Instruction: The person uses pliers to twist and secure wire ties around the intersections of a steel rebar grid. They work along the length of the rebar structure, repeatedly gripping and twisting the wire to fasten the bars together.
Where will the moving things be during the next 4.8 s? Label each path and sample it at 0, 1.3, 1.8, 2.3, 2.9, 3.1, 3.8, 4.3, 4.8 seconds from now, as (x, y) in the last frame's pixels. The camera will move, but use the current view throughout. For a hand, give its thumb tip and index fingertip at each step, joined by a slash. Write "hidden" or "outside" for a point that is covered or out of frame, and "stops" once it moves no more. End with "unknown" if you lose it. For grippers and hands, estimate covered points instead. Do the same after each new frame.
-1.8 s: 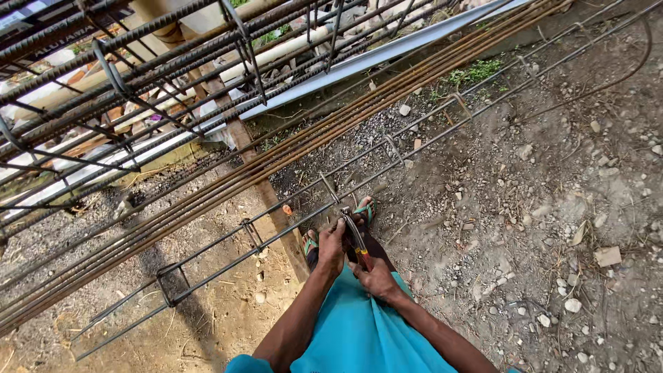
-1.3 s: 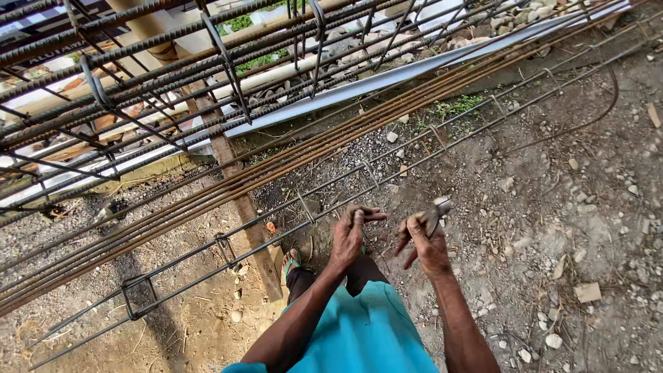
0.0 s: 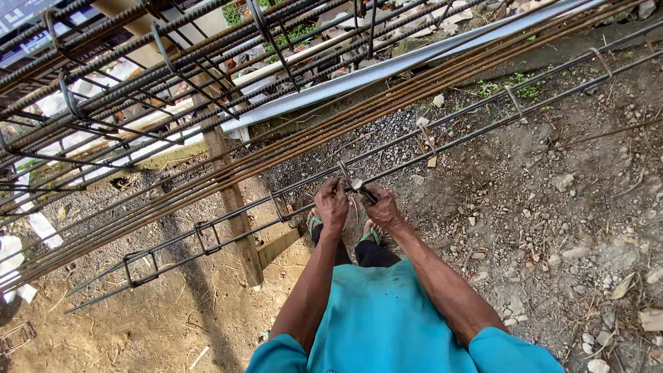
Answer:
red-handled pliers: (366, 193) (363, 192) (357, 192) (359, 220) (386, 231) (373, 233) (370, 235) (375, 228) (372, 234)
thin tie wire: hidden hidden hidden hidden (367, 249) (363, 251) (372, 265) (375, 273) hidden
left hand: (343, 179)/(341, 180) (351, 181)/(346, 185) (346, 191)/(350, 197) (354, 192)/(350, 197) (353, 187)/(353, 194) (351, 204)/(343, 197) (346, 214)/(350, 214) (368, 192)/(367, 207) (379, 199)/(377, 212)
right hand: (358, 195)/(358, 193) (352, 192)/(352, 193) (350, 190)/(356, 190) (343, 209)/(339, 216) (367, 208)/(373, 211) (373, 227)/(366, 214) (362, 229)/(362, 216) (369, 246)/(375, 234) (369, 252)/(381, 247)

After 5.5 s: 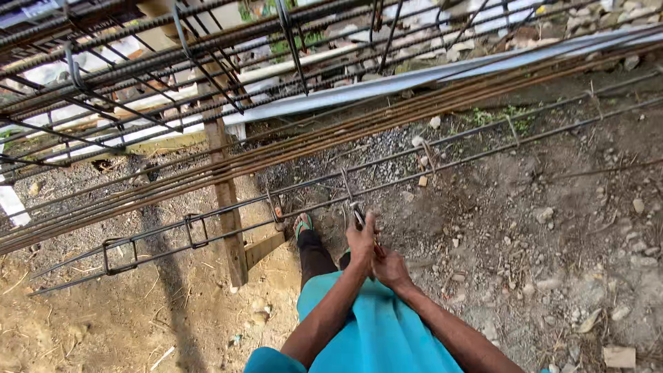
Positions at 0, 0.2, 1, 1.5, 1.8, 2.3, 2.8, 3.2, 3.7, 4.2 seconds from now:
red-handled pliers: (368, 233) (370, 236) (399, 234) (395, 214) (337, 232) (313, 217) (286, 192) (286, 188) (289, 185) (275, 183)
left hand: (373, 207)/(353, 213) (378, 208)/(379, 221) (399, 206)/(410, 214) (333, 208)/(349, 203) (308, 212)/(322, 195) (255, 192)/(260, 194) (274, 176)/(279, 179) (268, 185)/(269, 186) (252, 206)/(267, 201) (277, 209)/(275, 199)
right hand: (373, 253)/(375, 258) (364, 265)/(376, 256) (386, 248)/(383, 242) (376, 222)/(371, 225) (330, 237)/(330, 246) (310, 228)/(319, 222) (271, 205)/(283, 203) (276, 195)/(280, 199) (280, 193)/(288, 198) (276, 193)/(280, 196)

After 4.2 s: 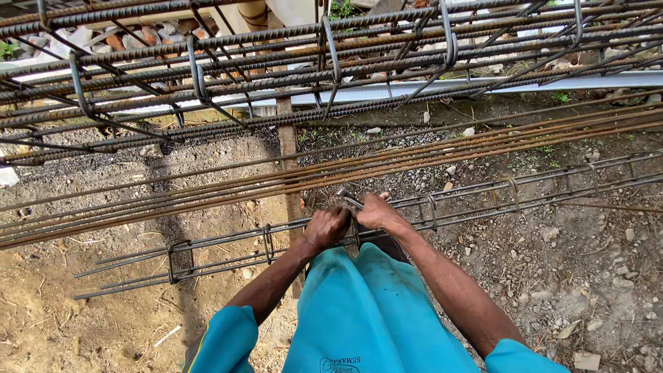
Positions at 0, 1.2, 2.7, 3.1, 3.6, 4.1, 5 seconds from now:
red-handled pliers: (356, 205) (390, 218) (393, 194) (379, 188) (409, 211) (402, 206) (413, 212)
left hand: (347, 227)/(346, 217) (347, 213)/(345, 201) (348, 202)/(348, 200) (347, 201)/(347, 199) (390, 218)/(384, 202) (393, 216)/(393, 190) (364, 185)/(368, 194)
right hand: (358, 217)/(358, 218) (363, 207)/(368, 210) (405, 204)/(391, 199) (382, 203)/(375, 194) (397, 227)/(405, 223) (412, 214)/(415, 192) (445, 222)/(446, 207)

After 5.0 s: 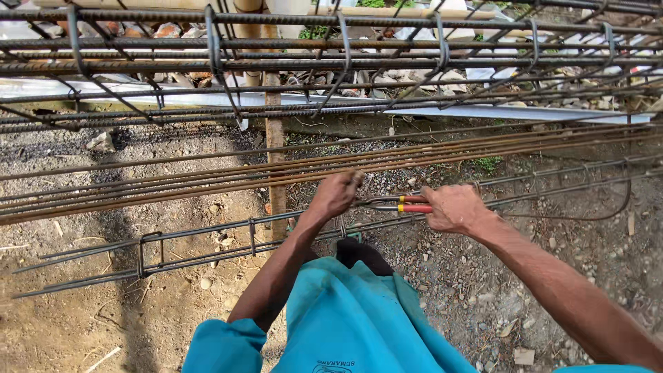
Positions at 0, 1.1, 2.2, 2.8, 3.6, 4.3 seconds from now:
red-handled pliers: (400, 204) (480, 253) (418, 194) (427, 192) (412, 187) (406, 188)
left hand: (360, 176)/(361, 185) (444, 246)/(441, 244) (408, 175)/(412, 181) (414, 181)/(415, 184) (400, 209)/(393, 204) (407, 193)/(397, 170)
right hand: (430, 211)/(429, 199) (472, 253)/(472, 260) (421, 206)/(413, 204) (421, 201)/(420, 204) (413, 200)/(410, 202) (415, 202)/(410, 196)

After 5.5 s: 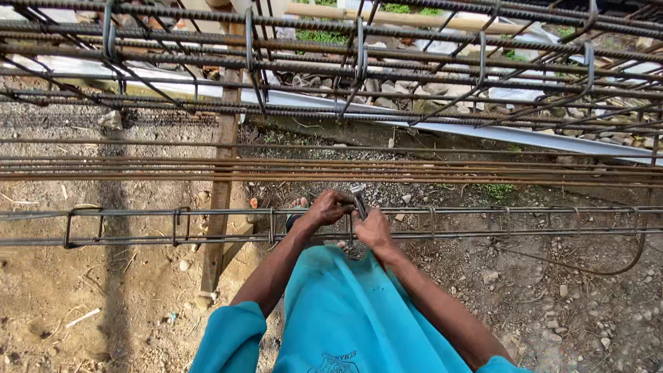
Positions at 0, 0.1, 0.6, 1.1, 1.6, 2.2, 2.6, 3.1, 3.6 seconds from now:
red-handled pliers: (360, 204) (355, 204) (403, 212) (390, 184) (387, 199) (386, 196) (400, 199) (433, 229) (659, 209)
left hand: (355, 207)/(356, 206) (355, 205)/(354, 200) (350, 200)/(356, 199) (345, 195)/(356, 184) (377, 229)/(385, 200) (394, 208)/(386, 202) (402, 209)/(395, 202) (441, 245)/(447, 200) (604, 189)/(620, 180)
right hand: (359, 213)/(355, 218) (347, 212)/(346, 218) (414, 231)/(411, 203) (393, 191)/(387, 192) (390, 212)/(394, 217) (404, 205)/(400, 195) (410, 215)/(419, 207) (456, 248)/(451, 239) (634, 198)/(616, 202)

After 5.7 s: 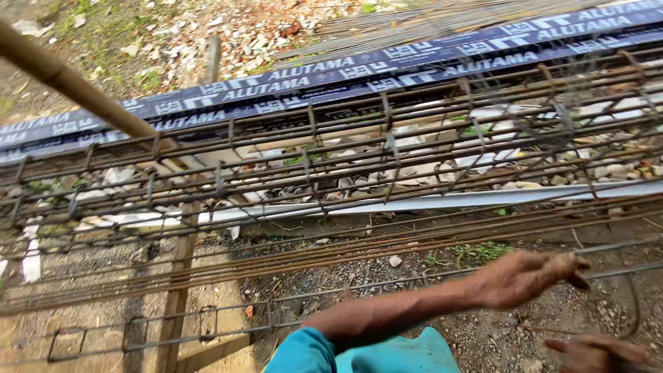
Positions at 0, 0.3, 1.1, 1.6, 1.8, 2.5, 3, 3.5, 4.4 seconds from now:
red-handled pliers: hidden (440, 361) (369, 365) (387, 371) (387, 369) (379, 341) (367, 329) (366, 336) (366, 322)
left hand: (565, 253)/(586, 278) (409, 317)/(420, 306) (342, 323)/(356, 331) (362, 308)/(377, 318) (363, 311)/(381, 318) (341, 311)/(339, 305) (343, 305)/(343, 307) (344, 334)/(346, 332) (337, 323)/(338, 319)

